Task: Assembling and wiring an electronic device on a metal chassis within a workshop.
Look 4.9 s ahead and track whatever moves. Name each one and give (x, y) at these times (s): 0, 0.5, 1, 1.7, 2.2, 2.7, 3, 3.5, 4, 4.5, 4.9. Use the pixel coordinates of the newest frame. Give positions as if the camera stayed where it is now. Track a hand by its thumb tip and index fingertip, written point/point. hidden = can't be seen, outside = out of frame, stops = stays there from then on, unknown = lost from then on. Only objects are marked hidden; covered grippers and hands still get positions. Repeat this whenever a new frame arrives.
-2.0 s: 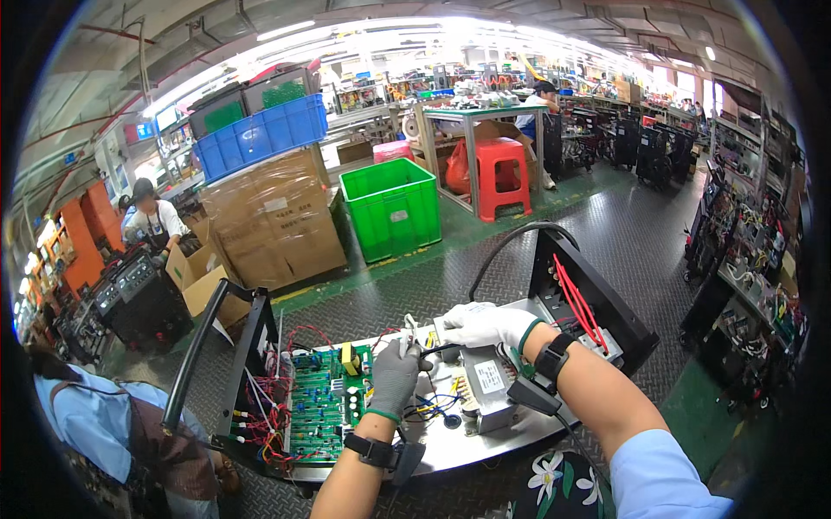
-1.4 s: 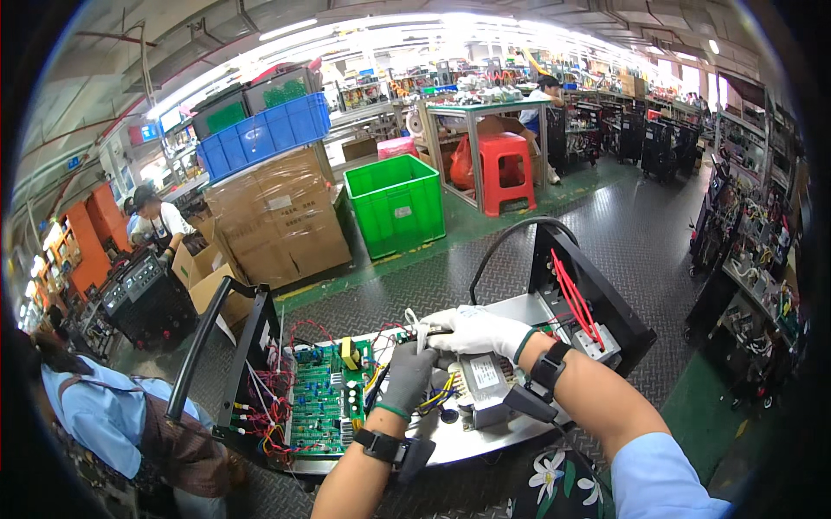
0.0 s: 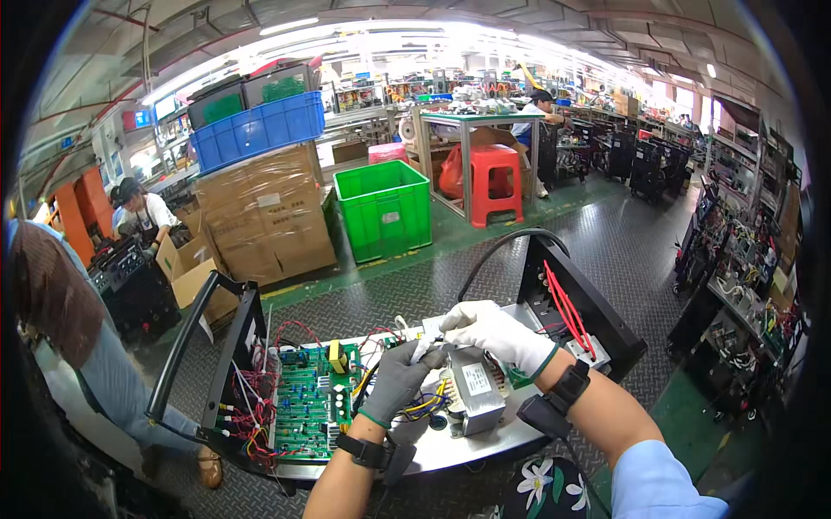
bunch of short white insulating sleeves: (422, 348) (429, 345) (439, 348) (367, 355) (365, 369) (375, 360) (398, 369) (386, 359) (395, 359) (377, 351) (385, 351)
left hand: (442, 355)/(442, 354) (430, 357)/(429, 336) (432, 359)/(435, 334) (370, 364)/(377, 337) (379, 376)/(376, 383) (384, 364)/(383, 373) (402, 381)/(394, 379) (406, 366)/(409, 372) (411, 365)/(416, 368) (396, 348)/(402, 347) (406, 349)/(411, 354)
right hand: (450, 340)/(444, 332) (451, 365)/(444, 357) (460, 355)/(454, 359) (439, 315)/(435, 315) (408, 347)/(416, 343) (415, 363)/(407, 343) (410, 358)/(405, 348) (388, 340)/(411, 348) (412, 344)/(405, 341) (410, 344)/(402, 344) (408, 337)/(402, 336)

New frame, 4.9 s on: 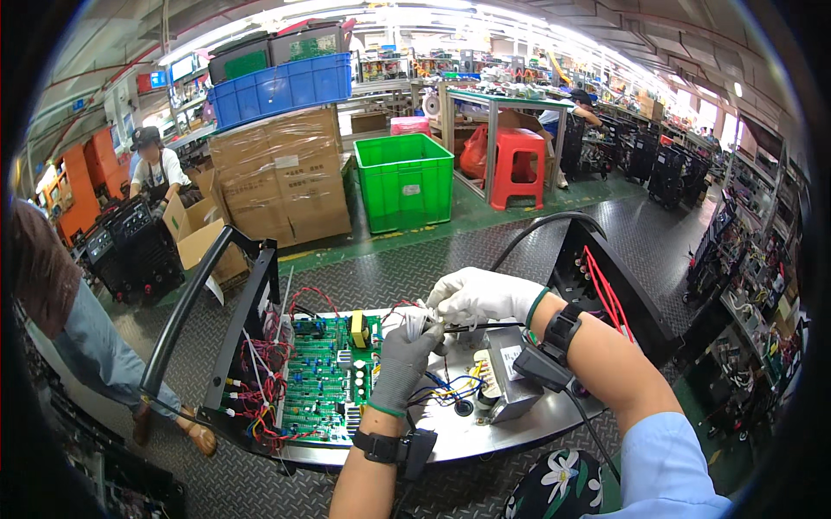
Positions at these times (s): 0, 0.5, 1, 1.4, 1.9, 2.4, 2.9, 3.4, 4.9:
bunch of short white insulating sleeves: (414, 327) (415, 327) (418, 330) (426, 391) (375, 353) (406, 331) (393, 332) (386, 332) (401, 353)
left hand: (438, 325)/(441, 332) (438, 327)/(442, 335) (431, 330)/(427, 323) (430, 395)/(436, 394) (382, 361)/(383, 354) (400, 349)/(399, 349) (404, 352)/(412, 351) (401, 354)/(396, 355) (399, 365)/(404, 346)
right hand: (440, 313)/(432, 311) (429, 317)/(418, 315) (443, 344)/(412, 334) (445, 382)/(444, 373) (433, 350)/(431, 342) (417, 360)/(431, 359) (426, 360)/(427, 366) (426, 358)/(422, 362) (448, 360)/(435, 347)

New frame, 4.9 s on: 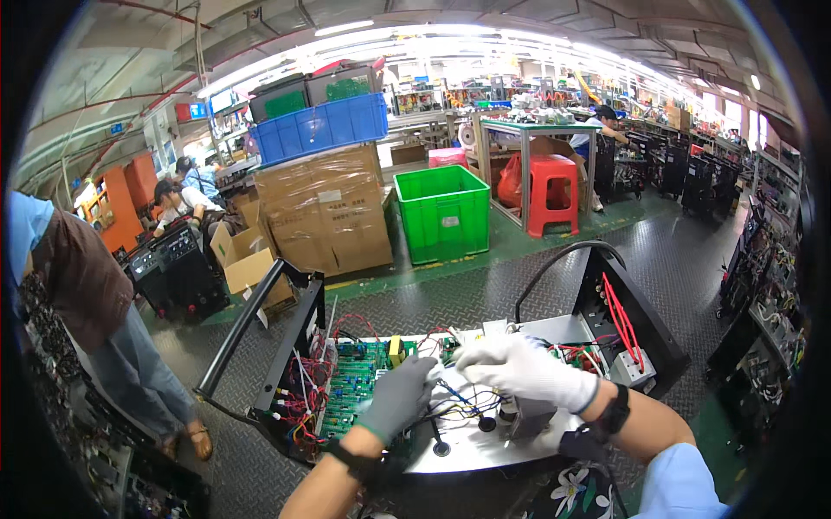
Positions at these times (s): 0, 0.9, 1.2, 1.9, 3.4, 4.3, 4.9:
bunch of short white insulating sleeves: (432, 372) (417, 444) (430, 462) (448, 462) (429, 357) (434, 351) (435, 350)
left hand: (430, 383)/(435, 367) (431, 439)/(439, 434) (446, 460)/(456, 448) (437, 468)/(463, 446) (428, 358)/(422, 358) (437, 363)/(425, 361) (430, 364)/(425, 365)
right hand: (469, 377)/(459, 366) (495, 407)/(493, 399) (429, 331)/(434, 325) (441, 371)/(445, 374) (452, 405)/(449, 394) (446, 380)/(449, 377) (457, 355)/(461, 348)

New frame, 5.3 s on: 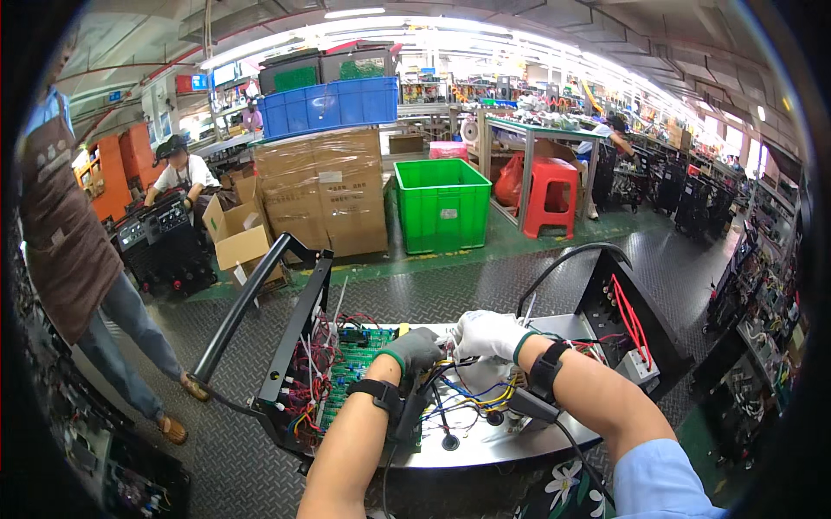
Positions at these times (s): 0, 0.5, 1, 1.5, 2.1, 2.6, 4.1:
bunch of short white insulating sleeves: (441, 340) (412, 324) (419, 332) (421, 335) (433, 340) (442, 367) (425, 446)
left hand: (444, 358)/(434, 351) (425, 347)/(432, 346) (435, 350)/(429, 352) (439, 351)/(432, 354) (437, 350)/(429, 346) (443, 374)/(444, 365) (426, 454)/(424, 435)
right hand: (457, 356)/(463, 347) (439, 353)/(444, 356) (451, 352)/(449, 353) (444, 358)/(445, 357) (436, 329)/(431, 330) (477, 379)/(470, 348) (437, 416)/(452, 407)

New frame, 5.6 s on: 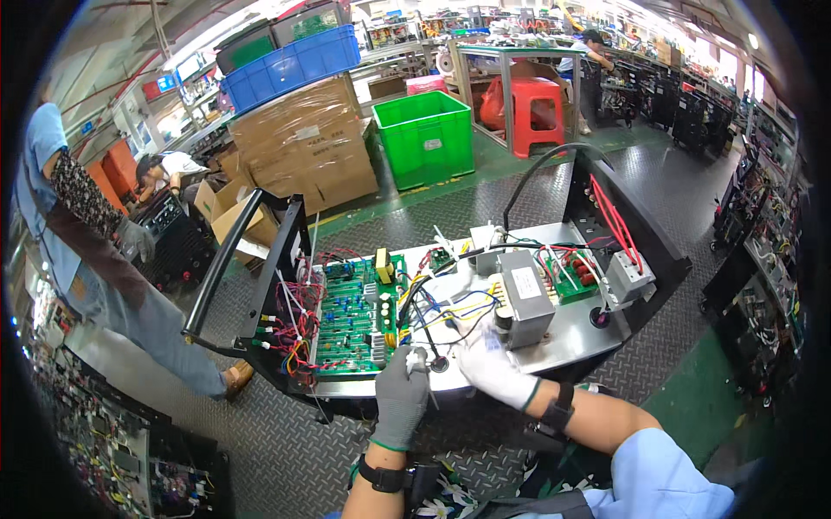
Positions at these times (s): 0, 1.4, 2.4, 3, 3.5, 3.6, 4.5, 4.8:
bunch of short white insulating sleeves: (417, 361) (430, 335) (420, 334) (424, 336) (423, 336) (418, 335) (418, 329) (437, 330)
left hand: (422, 354)/(419, 352) (423, 347)/(417, 343) (434, 334)/(436, 335) (433, 339)/(430, 342) (436, 335)/(432, 338) (437, 332)/(433, 337) (431, 326)/(432, 326) (442, 322)/(434, 320)
right hand: (451, 340)/(450, 329) (436, 322)/(440, 324) (447, 324)/(443, 321) (447, 322)/(443, 316) (441, 332)/(440, 331) (440, 325)/(439, 326) (433, 340)/(438, 332) (444, 304)/(435, 300)

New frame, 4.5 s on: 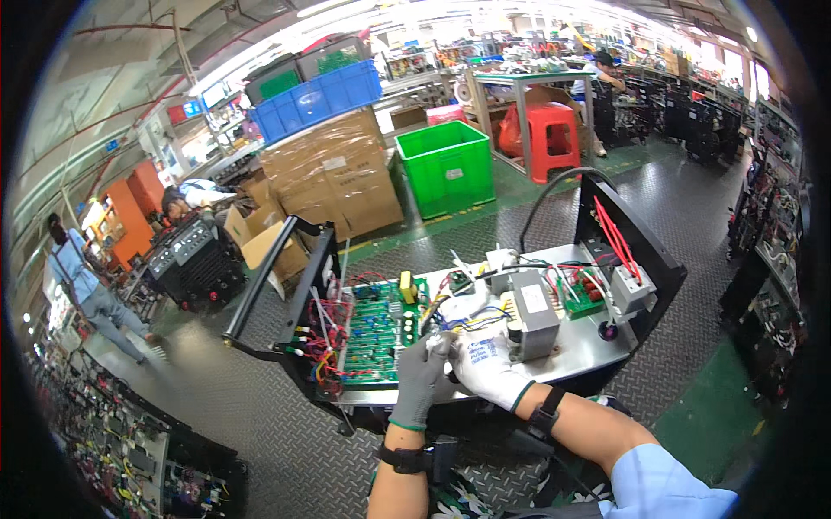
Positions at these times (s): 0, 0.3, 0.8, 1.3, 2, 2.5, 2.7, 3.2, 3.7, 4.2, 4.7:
open welding machine chassis with circuit board and wiring: (467, 319) (467, 319) (467, 319) (467, 319) (467, 319) (467, 319) (467, 319) (467, 319) (467, 319) (468, 330) (412, 328)
bunch of short white insulating sleeves: (438, 343) (455, 344) (374, 352) (392, 388) (420, 439) (439, 436) (432, 421) (423, 393) (425, 431) (322, 409) (280, 351)
left hand: (449, 339)/(451, 341) (460, 336)/(453, 335) (384, 338)/(399, 337) (475, 367)/(476, 346) (433, 419)/(436, 405) (446, 420)/(451, 408) (434, 424)/(438, 402) (418, 414)/(423, 392) (423, 435)/(427, 412) (323, 400)/(298, 383) (283, 348)/(278, 355)
right hand: (452, 355)/(457, 349) (463, 322)/(455, 320) (465, 360)/(461, 337) (541, 384)/(539, 377) (500, 406)/(509, 395) (519, 381)/(517, 369) (535, 373)/(535, 368) (537, 360)/(536, 351) (530, 402)/(533, 391) (634, 321)/(633, 302) (629, 318)/(620, 305)

